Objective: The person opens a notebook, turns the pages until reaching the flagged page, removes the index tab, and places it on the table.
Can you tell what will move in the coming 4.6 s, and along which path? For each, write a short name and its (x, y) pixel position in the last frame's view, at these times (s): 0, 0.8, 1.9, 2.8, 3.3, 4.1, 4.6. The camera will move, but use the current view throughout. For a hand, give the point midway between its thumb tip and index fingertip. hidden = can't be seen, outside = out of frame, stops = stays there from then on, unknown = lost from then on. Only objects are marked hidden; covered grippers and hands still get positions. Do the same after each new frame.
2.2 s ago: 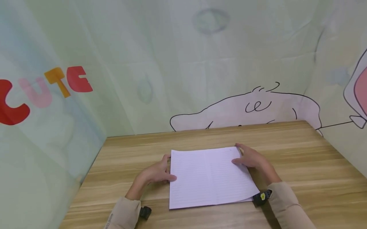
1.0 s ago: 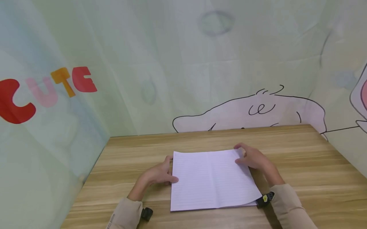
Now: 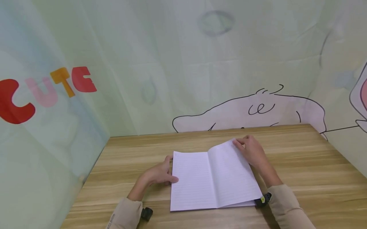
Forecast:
right hand: (228, 140) (226, 148) (212, 149) (199, 171) (201, 175) (205, 177) (215, 165)

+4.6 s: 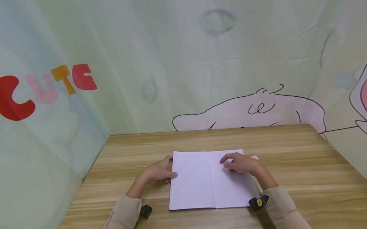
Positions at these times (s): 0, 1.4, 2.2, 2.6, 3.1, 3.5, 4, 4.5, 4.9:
right hand: (215, 164) (229, 150) (228, 147) (229, 141) (231, 158) (226, 153) (212, 153) (203, 155) (196, 162)

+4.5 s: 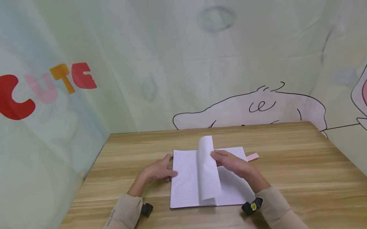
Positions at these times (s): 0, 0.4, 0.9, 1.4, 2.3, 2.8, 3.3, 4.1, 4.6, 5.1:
right hand: (203, 153) (196, 161) (193, 168) (190, 176) (206, 173) (226, 153) (229, 152) (234, 151) (235, 155) (228, 152)

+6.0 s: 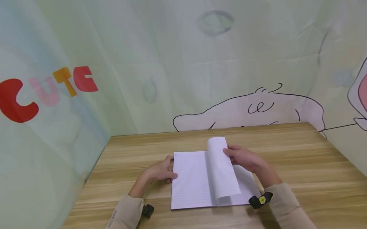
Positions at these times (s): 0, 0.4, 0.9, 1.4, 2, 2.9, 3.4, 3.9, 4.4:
right hand: (214, 150) (207, 155) (197, 164) (188, 170) (186, 183) (196, 176) (212, 162) (225, 154) (228, 152)

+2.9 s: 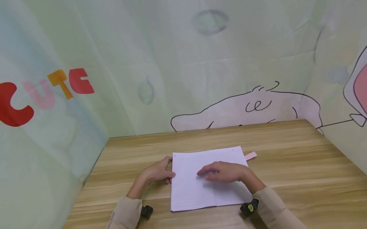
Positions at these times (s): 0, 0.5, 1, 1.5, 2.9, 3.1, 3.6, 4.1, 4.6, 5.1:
right hand: (195, 176) (211, 162) (223, 153) (226, 152) (229, 147) (225, 146) (214, 146) (207, 150) (192, 163) (185, 171)

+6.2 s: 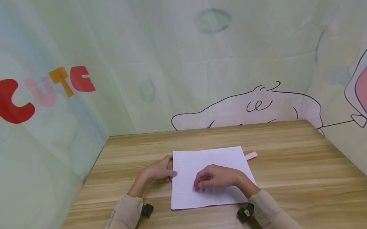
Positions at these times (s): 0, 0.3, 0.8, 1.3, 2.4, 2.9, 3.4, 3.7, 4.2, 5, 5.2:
right hand: (190, 185) (198, 176) (220, 155) (229, 151) (232, 150) (235, 155) (229, 149) (220, 148) (209, 151) (195, 161) (191, 169)

